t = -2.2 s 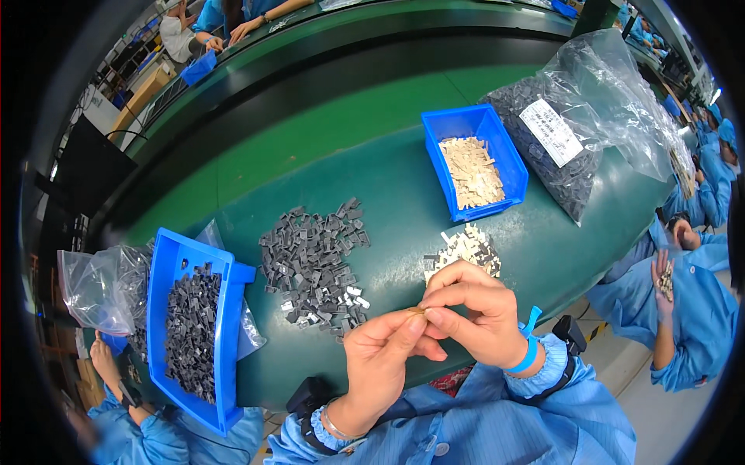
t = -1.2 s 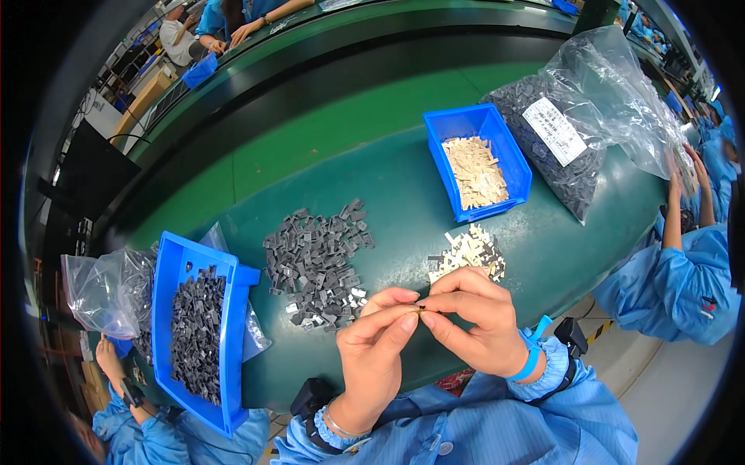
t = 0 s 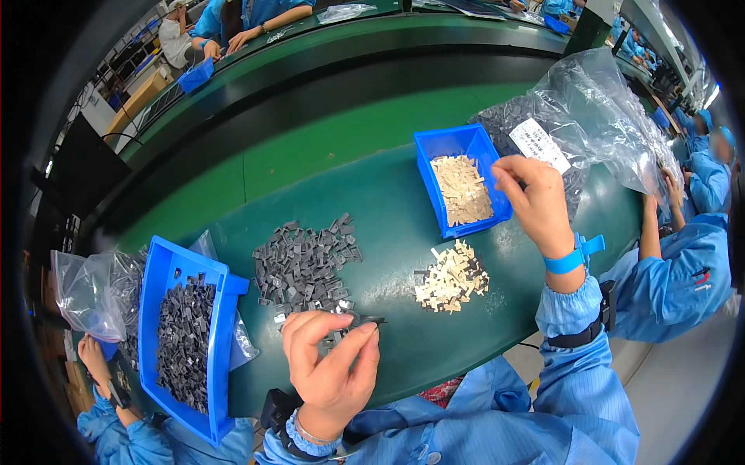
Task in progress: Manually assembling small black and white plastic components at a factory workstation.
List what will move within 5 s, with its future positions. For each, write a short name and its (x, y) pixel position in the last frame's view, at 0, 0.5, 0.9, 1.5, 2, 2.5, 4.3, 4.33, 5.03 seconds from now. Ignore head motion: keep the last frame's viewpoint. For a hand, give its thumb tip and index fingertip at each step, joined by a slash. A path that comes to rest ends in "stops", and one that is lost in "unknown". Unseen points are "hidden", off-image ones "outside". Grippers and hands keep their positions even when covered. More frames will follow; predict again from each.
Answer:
small black adhesive strip: (375, 321) (384, 327) (386, 331) (424, 284) (427, 286) (435, 289) (412, 283) (412, 282) (402, 288)
left hand: (368, 335)/(365, 327) (375, 349)/(390, 346) (380, 343)/(392, 341) (363, 328)/(350, 304) (357, 313)/(344, 274) (371, 328)/(369, 309) (396, 323)/(399, 297) (394, 321)/(396, 295) (394, 315)/(389, 292)
right hand: (499, 183)/(498, 175) (408, 323)/(408, 318) (402, 334)/(406, 328) (434, 289)/(439, 284) (435, 295)/(440, 287) (443, 297)/(447, 291) (410, 325)/(419, 284) (411, 323)/(419, 284) (413, 298)/(414, 290)

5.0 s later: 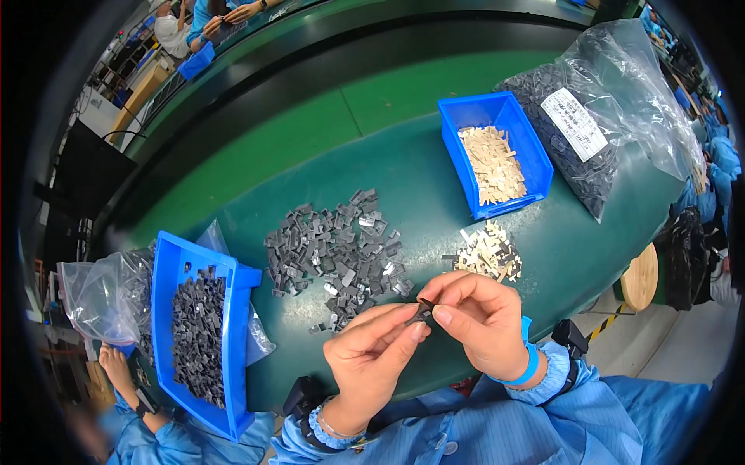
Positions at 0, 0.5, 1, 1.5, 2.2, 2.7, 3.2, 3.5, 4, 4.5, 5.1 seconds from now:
small black adhesive strip: (426, 303) (429, 302) (425, 303) (424, 306) (417, 317) hidden hidden hidden hidden hidden hidden
small dark grey plastic piece: (421, 315) (422, 314) (422, 314) (420, 316) (414, 323) (426, 317) (427, 334) (428, 328) (424, 355) (221, 350) hidden
left hand: (416, 330)/(411, 306) (418, 330)/(412, 305) (419, 330)/(415, 305) (417, 330)/(414, 307) (412, 332)/(407, 313) (417, 336)/(419, 310) (430, 342)/(422, 303) (412, 343)/(421, 320) (408, 365)/(415, 346) (222, 365)/(213, 343) (296, 337)/(282, 309)
right hand: (438, 316)/(440, 307) (440, 314)/(439, 307) (437, 315)/(442, 311) (433, 318)/(440, 312) (424, 319)/(432, 307) (446, 314)/(443, 316) (435, 333)/(443, 330) (438, 325)/(435, 325) (430, 368)/(430, 339) (492, 260)/(486, 249) (472, 256)/(470, 250)

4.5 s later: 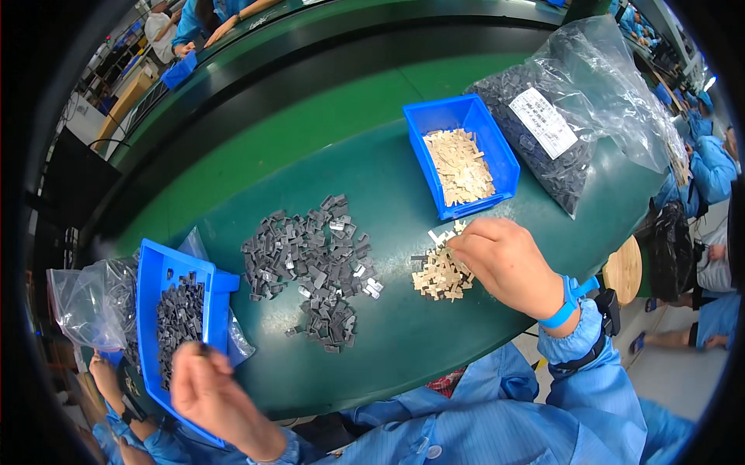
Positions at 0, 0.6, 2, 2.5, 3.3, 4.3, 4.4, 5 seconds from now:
small black adhesive strip: hidden hidden hidden (431, 282) (420, 308) (393, 279) (389, 274) (394, 290)
left hand: (203, 363)/(195, 342) (272, 336)/(258, 309) (443, 302)/(439, 275) (438, 295)/(434, 277) (420, 317)/(426, 306) (382, 295)/(403, 281) (377, 290)/(402, 279) (390, 306)/(408, 289)
right hand: (461, 260)/(455, 250) (444, 257)/(441, 252) (449, 248)/(453, 242) (449, 287)/(448, 282) (437, 314)/(434, 303) (462, 205)/(464, 196) (422, 271)/(413, 249) (408, 293)/(401, 278)

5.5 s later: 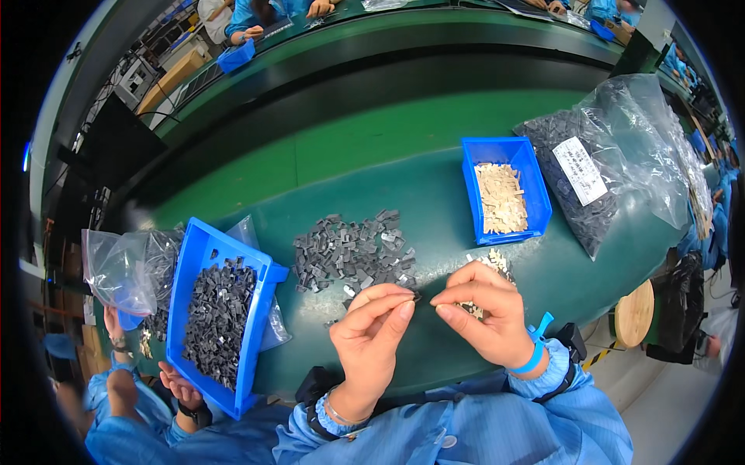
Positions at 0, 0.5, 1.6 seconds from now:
small black adhesive strip: (416, 296) (417, 301) (392, 310)
left hand: (411, 308)/(411, 295) (414, 315)/(409, 300) (395, 320)/(394, 318)
right hand: (442, 309)/(440, 298) (431, 312)/(429, 299) (529, 189)/(529, 186)

